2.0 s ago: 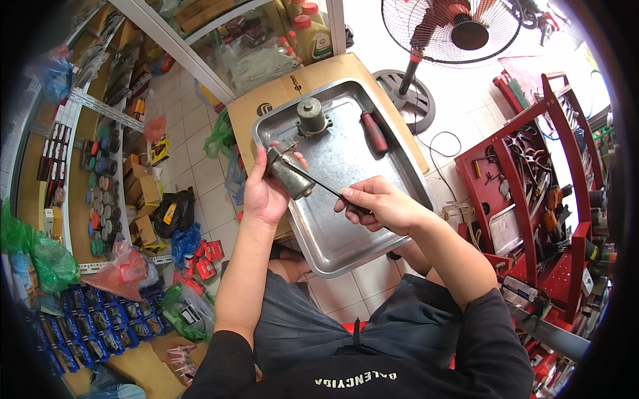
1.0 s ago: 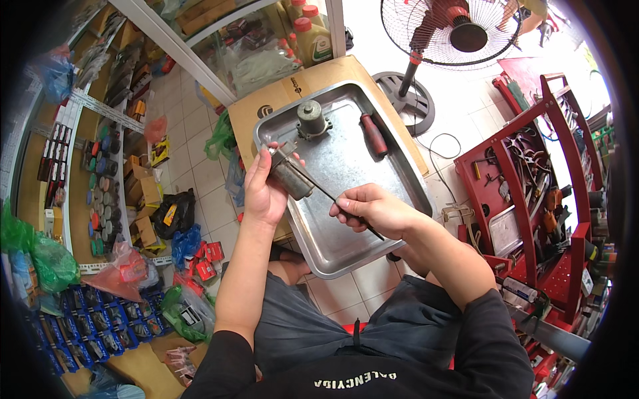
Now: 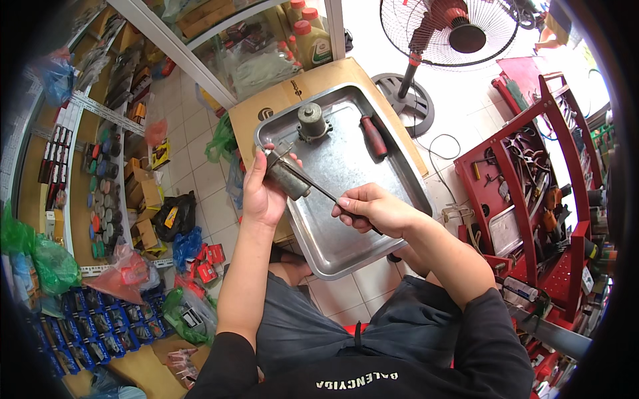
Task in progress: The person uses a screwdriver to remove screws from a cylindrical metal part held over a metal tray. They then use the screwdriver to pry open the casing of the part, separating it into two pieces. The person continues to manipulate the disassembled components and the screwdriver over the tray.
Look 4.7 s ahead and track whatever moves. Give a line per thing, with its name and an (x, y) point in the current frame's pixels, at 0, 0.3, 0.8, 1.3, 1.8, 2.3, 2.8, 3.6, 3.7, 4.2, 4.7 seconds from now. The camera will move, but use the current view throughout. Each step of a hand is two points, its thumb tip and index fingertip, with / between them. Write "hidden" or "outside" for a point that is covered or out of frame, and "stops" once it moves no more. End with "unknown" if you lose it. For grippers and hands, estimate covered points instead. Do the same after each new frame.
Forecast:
long black screwdriver shaft: (333, 199) (333, 199) (333, 201) (336, 200) (340, 206) (341, 207) (339, 208) (348, 201) (355, 197) (388, 187) (395, 181)
cylindrical metal motor housing: (291, 179) (290, 178) (293, 180) (296, 181) (300, 184) (303, 185) (302, 185) (304, 185) (302, 184) (301, 183) (295, 182)
silver motor end cap: (277, 157) (276, 156) (280, 158) (283, 158) (289, 160) (293, 161) (292, 162) (293, 161) (290, 161) (290, 160) (285, 159)
left hand: (253, 154)/(273, 146) (255, 153)/(272, 147) (259, 154)/(275, 148) (265, 155)/(279, 147) (271, 156)/(283, 148) (276, 157)/(288, 149) (277, 157)/(288, 149) (275, 157)/(289, 150) (274, 156)/(289, 150) (270, 153)/(286, 150) (259, 153)/(281, 148)
right hand: (338, 198)/(334, 214) (338, 198)/(335, 212) (339, 198)/(338, 215) (337, 199)/(335, 212) (335, 200)/(333, 213) (335, 196)/(329, 210) (334, 201)/(332, 210) (343, 206)/(342, 209) (356, 205)/(356, 205) (376, 196)/(379, 192) (381, 190)/(384, 188)

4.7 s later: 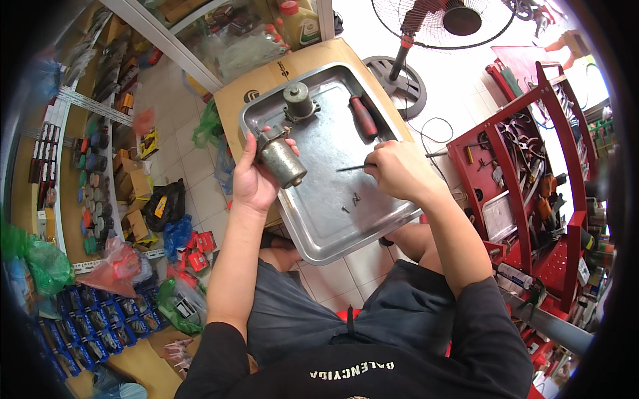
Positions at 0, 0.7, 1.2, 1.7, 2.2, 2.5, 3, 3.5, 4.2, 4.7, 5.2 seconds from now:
long black screwdriver shaft: (387, 163) (352, 164) (361, 168) (360, 162) (391, 146) (387, 119) (403, 127) (406, 139) (403, 150) (405, 135) (390, 134)
cylindrical metal motor housing: (283, 164) (314, 208) (324, 205) (327, 184) (311, 170) (309, 173) (317, 181) stops
silver motor end cap: (272, 140) (318, 185) (328, 184) (332, 172) (301, 146) (300, 149) (311, 156) stops
left hand: (245, 134)/(268, 129) (317, 207)/(314, 135) (308, 227)/(331, 138) (344, 199)/(331, 146) (274, 145)/(315, 133) (270, 145)/(312, 134) (288, 150)/(316, 138) (288, 150)/(316, 139) (294, 152)/(319, 144) (293, 151)/(321, 143) (290, 152)/(315, 143)
right hand: (373, 171)/(376, 169) (333, 216)/(325, 153) (333, 218)/(322, 154) (334, 199)/(329, 145) (384, 134)/(380, 102) (388, 128)/(363, 106) (373, 133)/(366, 127) (369, 144)/(362, 133) (361, 157)/(356, 138) (371, 145)/(375, 108) (378, 140)/(386, 111)

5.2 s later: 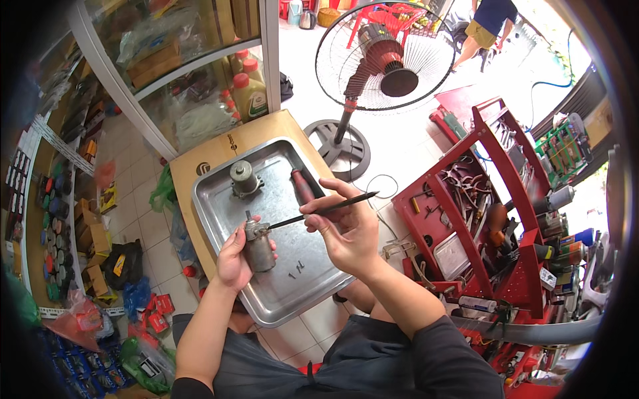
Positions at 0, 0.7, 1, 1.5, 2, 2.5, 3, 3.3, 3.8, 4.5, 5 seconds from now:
long black screwdriver shaft: (321, 210) (322, 216) (326, 210) (329, 222) (328, 208) (323, 204) (323, 206) (324, 204) (308, 218) (322, 220) (319, 224)
cylindrical metal motor housing: (260, 253) (259, 252) (258, 250) (260, 249) (259, 249) (258, 248) (255, 248) (255, 248) (249, 246) (254, 248) (257, 250)
silver motor end cap: (256, 230) (255, 229) (254, 227) (255, 226) (254, 225) (253, 225) (250, 224) (249, 224) (244, 222) (248, 225) (252, 226)
right hand: (311, 217)/(317, 191) (310, 221)/(309, 197) (311, 214)/(311, 203) (316, 220)/(314, 199) (319, 212)/(326, 185) (317, 210)/(315, 198) (315, 210)/(318, 190) (320, 209)/(324, 182) (309, 221)/(301, 205) (318, 223)/(323, 210) (313, 225)/(319, 214)

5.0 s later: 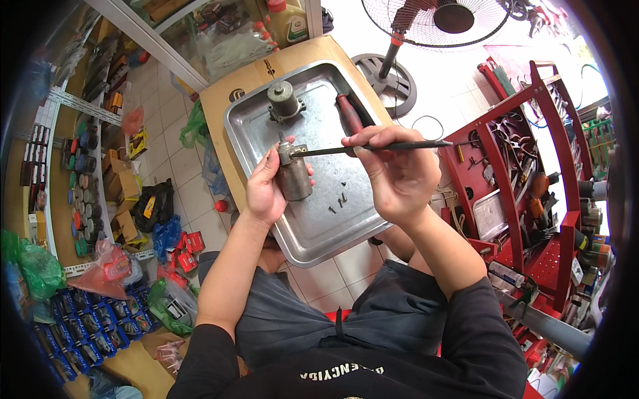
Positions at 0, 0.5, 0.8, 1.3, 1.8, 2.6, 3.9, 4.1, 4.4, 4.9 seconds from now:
long black screwdriver shaft: (372, 149) (372, 146) (366, 159) (369, 152) (369, 149) (361, 139) (363, 145) (365, 145) (366, 148) (366, 140)
right hand: (365, 150)/(373, 136) (364, 148)/(369, 139) (363, 157)/(363, 161) (357, 152)/(352, 141) (356, 152)/(349, 125) (358, 133)/(364, 102) (352, 146)/(358, 108) (353, 139)/(359, 116) (350, 149)/(359, 125) (350, 147)/(352, 134)

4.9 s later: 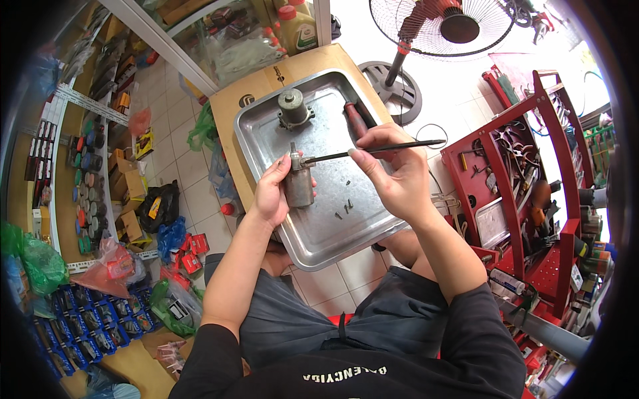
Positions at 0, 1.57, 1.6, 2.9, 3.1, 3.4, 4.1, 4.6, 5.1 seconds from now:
long black screwdriver shaft: (374, 150) (343, 176) (343, 176) (325, 164) (301, 167) (280, 177) (330, 193) (346, 222) (415, 219)
cylindrical metal motor housing: (300, 187) (309, 200) (307, 200) (243, 195) (218, 221) (192, 248) (219, 270) (262, 273) (296, 265)
silver motor end cap: (298, 162) (312, 172) (311, 172) (240, 174) (213, 200) (186, 231) (216, 255) (259, 256) (290, 246)
left hand: (282, 155)/(303, 154) (301, 165)/(318, 160) (300, 164)/(317, 160) (220, 169)/(251, 162) (194, 199)/(225, 185) (169, 227)/(199, 211) (196, 246)/(227, 236) (232, 247)/(272, 237) (272, 241)/(296, 222)
right hand: (359, 155)/(361, 143) (327, 182)/(330, 172) (327, 182)/(331, 172) (303, 198)/(302, 186) (282, 202)/(285, 198) (272, 212)/(276, 208) (300, 213)/(298, 208) (349, 228)/(353, 222) (438, 213)/(422, 214)

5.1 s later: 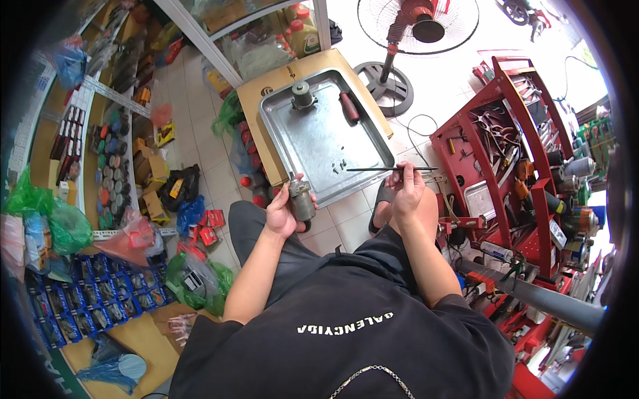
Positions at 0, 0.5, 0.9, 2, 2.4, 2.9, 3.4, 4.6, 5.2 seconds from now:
long black screwdriver shaft: (391, 170) (345, 180) (341, 186) (406, 151) (380, 151) (359, 157) (335, 186) (466, 46) (346, 161)
cylindrical metal motor housing: (303, 205) (304, 195) (306, 201) (281, 197) (282, 206) (294, 205) (308, 191) (271, 158) (291, 152)
silver motor end cap: (299, 188) (309, 182) (313, 192) (392, 129) (352, 150) (362, 154) stops
dark motor armature: hidden hidden hidden (286, 192) (276, 201) (296, 196) (313, 187) (415, 35) (337, 169)
left hand: (285, 185)/(303, 174) (323, 199)/(302, 163) (327, 211)/(307, 170) (299, 206)/(283, 173) (291, 206)/(281, 183) (309, 209)/(293, 176) (326, 201)/(310, 163) (289, 168)/(279, 143) (300, 165)/(288, 134)
right hand: (409, 164)/(396, 166) (335, 185)/(334, 177) (325, 201)/(326, 179) (394, 131)/(385, 134) (352, 161)/(367, 149) (341, 170)/(347, 157) (318, 188)/(316, 177) (444, 15)/(433, 16) (334, 161)/(334, 158)

